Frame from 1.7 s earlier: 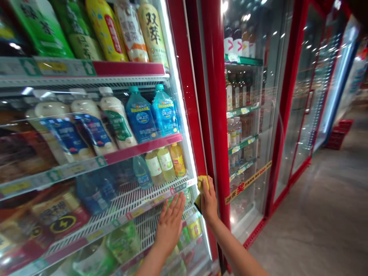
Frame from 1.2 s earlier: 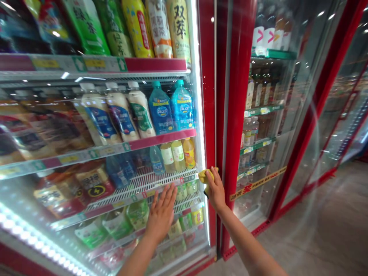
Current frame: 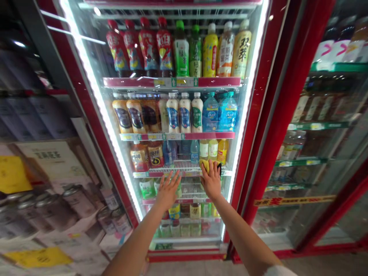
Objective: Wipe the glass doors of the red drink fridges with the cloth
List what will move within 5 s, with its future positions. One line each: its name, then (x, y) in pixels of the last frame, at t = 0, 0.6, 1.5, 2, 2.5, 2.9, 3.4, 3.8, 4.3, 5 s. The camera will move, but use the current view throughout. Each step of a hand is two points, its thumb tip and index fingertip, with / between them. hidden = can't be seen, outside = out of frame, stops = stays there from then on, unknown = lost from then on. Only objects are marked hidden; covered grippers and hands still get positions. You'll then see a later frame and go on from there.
yellow and black cleaning cloth: (209, 167) (191, 174) (170, 180) (156, 179) (137, 182) (133, 182) (129, 174) (127, 190) (104, 163) (93, 141)
left hand: (176, 194)/(181, 177) (160, 195)/(167, 179) (133, 202)/(140, 186) (123, 206)/(132, 190) (116, 210)/(124, 194) (111, 214)/(116, 196) (108, 213)/(112, 195) (99, 213)/(101, 194) (90, 190)/(83, 173) (71, 161)/(76, 142)
right hand: (204, 175)/(201, 164) (192, 182)/(183, 172) (170, 189)/(162, 178) (158, 188)/(148, 178) (133, 191)/(125, 188) (125, 191)/(119, 190) (121, 184)/(116, 182) (127, 197)/(119, 194) (105, 173)/(90, 170) (97, 149)/(80, 144)

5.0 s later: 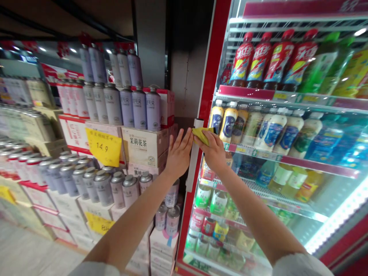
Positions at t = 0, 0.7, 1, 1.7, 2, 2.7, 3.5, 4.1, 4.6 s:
yellow and black cleaning cloth: (204, 136) (195, 189) (211, 187) (208, 165) (208, 170) (204, 185) (212, 181) (211, 187) (220, 186)
left hand: (185, 151)/(193, 134) (180, 205)/(188, 188) (200, 200)/(198, 183) (210, 169)/(208, 157) (217, 174)/(213, 163) (205, 184)/(195, 176) (217, 186)/(220, 177) (209, 192)/(215, 185) (224, 192)/(230, 188)
right hand: (203, 145)/(194, 137) (195, 198)/(187, 191) (211, 185)/(212, 175) (247, 183)/(241, 178) (257, 187)/(251, 182) (265, 198)/(258, 192) (244, 198)/(236, 183) (257, 205)/(249, 189) (266, 207)/(256, 192)

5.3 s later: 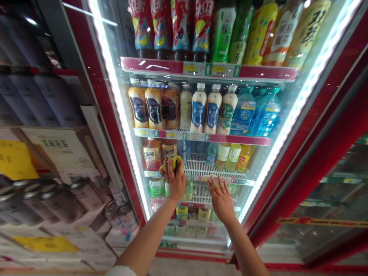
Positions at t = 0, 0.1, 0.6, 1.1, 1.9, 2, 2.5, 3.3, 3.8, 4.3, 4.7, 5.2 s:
yellow and black cleaning cloth: (171, 165) (187, 167) (193, 161) (204, 168) (214, 183) (205, 185) (222, 182) (247, 163) (260, 171) (272, 162) (273, 164) (260, 188)
left hand: (181, 175)/(181, 163) (193, 177)/(198, 166) (201, 169)/(204, 158) (203, 177)/(210, 170) (211, 189)/(225, 187) (202, 190)/(216, 187) (220, 188)/(236, 185) (246, 173)/(262, 168) (260, 180)/(275, 178) (267, 170)/(284, 163) (269, 172)/(285, 166) (257, 194)/(272, 193)
right hand: (215, 194)/(207, 182) (215, 194)/(207, 182) (223, 196)/(215, 185) (224, 197)/(216, 184) (237, 198)/(230, 188) (241, 199)/(233, 188) (251, 198)/(242, 189) (273, 198)/(262, 188) (291, 198)/(283, 183) (295, 187)/(293, 169) (291, 190)/(290, 174) (278, 214)/(269, 195)

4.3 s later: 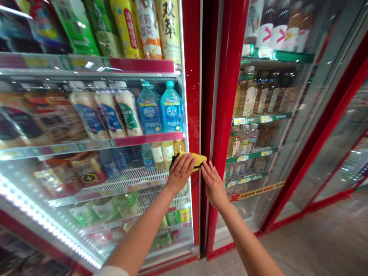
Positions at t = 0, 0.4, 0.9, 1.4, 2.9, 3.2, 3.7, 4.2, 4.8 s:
yellow and black cleaning cloth: (189, 161) (191, 163) (191, 188) (182, 158) (175, 171) (146, 162) (130, 166) (115, 172) (100, 188)
left hand: (188, 169)/(196, 160) (190, 172)/(198, 163) (189, 194)/(199, 191) (184, 168)/(192, 159) (178, 179)/(185, 168) (158, 171)/(156, 159) (143, 175)/(138, 163) (129, 180)/(124, 169) (116, 194)/(106, 185)
right hand: (210, 180)/(201, 165) (210, 183)/(201, 169) (210, 208)/(198, 193) (208, 179)/(204, 163) (200, 181)/(193, 166) (196, 183)/(187, 166) (186, 185)/(178, 169) (177, 188)/(164, 172) (165, 189)/(153, 175)

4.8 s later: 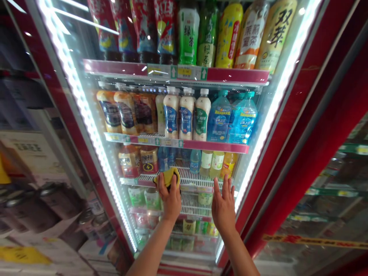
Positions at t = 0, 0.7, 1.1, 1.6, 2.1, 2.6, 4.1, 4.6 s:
yellow and black cleaning cloth: (168, 178) (171, 177) (154, 182) (139, 182) (118, 180) (107, 168) (94, 160) (105, 163)
left hand: (176, 186)/(176, 177) (175, 185)/(182, 176) (162, 189)/(161, 179) (147, 189)/(147, 179) (129, 187)/(124, 176) (115, 178)/(113, 164) (102, 162)/(85, 152) (120, 169)/(107, 158)
right hand: (220, 197)/(216, 180) (201, 196)/(193, 181) (191, 196)/(182, 182) (176, 196)/(164, 181) (160, 194)/(146, 180) (147, 193)/(132, 179) (156, 188)/(146, 176) (163, 187)/(154, 174)

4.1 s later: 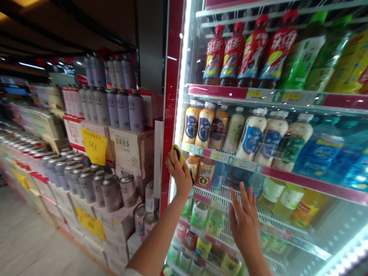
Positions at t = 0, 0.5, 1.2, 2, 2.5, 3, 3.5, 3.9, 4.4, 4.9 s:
yellow and black cleaning cloth: (178, 160) (187, 165) (210, 149) (246, 190) (289, 179) (311, 177) (340, 176) (335, 186) (352, 206) outside
left hand: (183, 164)/(174, 152) (196, 174)/(190, 161) (220, 161)/(217, 146) (247, 200)/(266, 197) (290, 193)/(322, 188) (312, 192)/(350, 184) (346, 194)/outside (333, 200)/outside (355, 221)/outside outside
right hand: (233, 205)/(232, 190) (238, 206)/(238, 190) (256, 207)/(258, 190) (290, 224)/(291, 204) (318, 232)/(321, 211) (348, 241)/(355, 219) outside outside outside outside

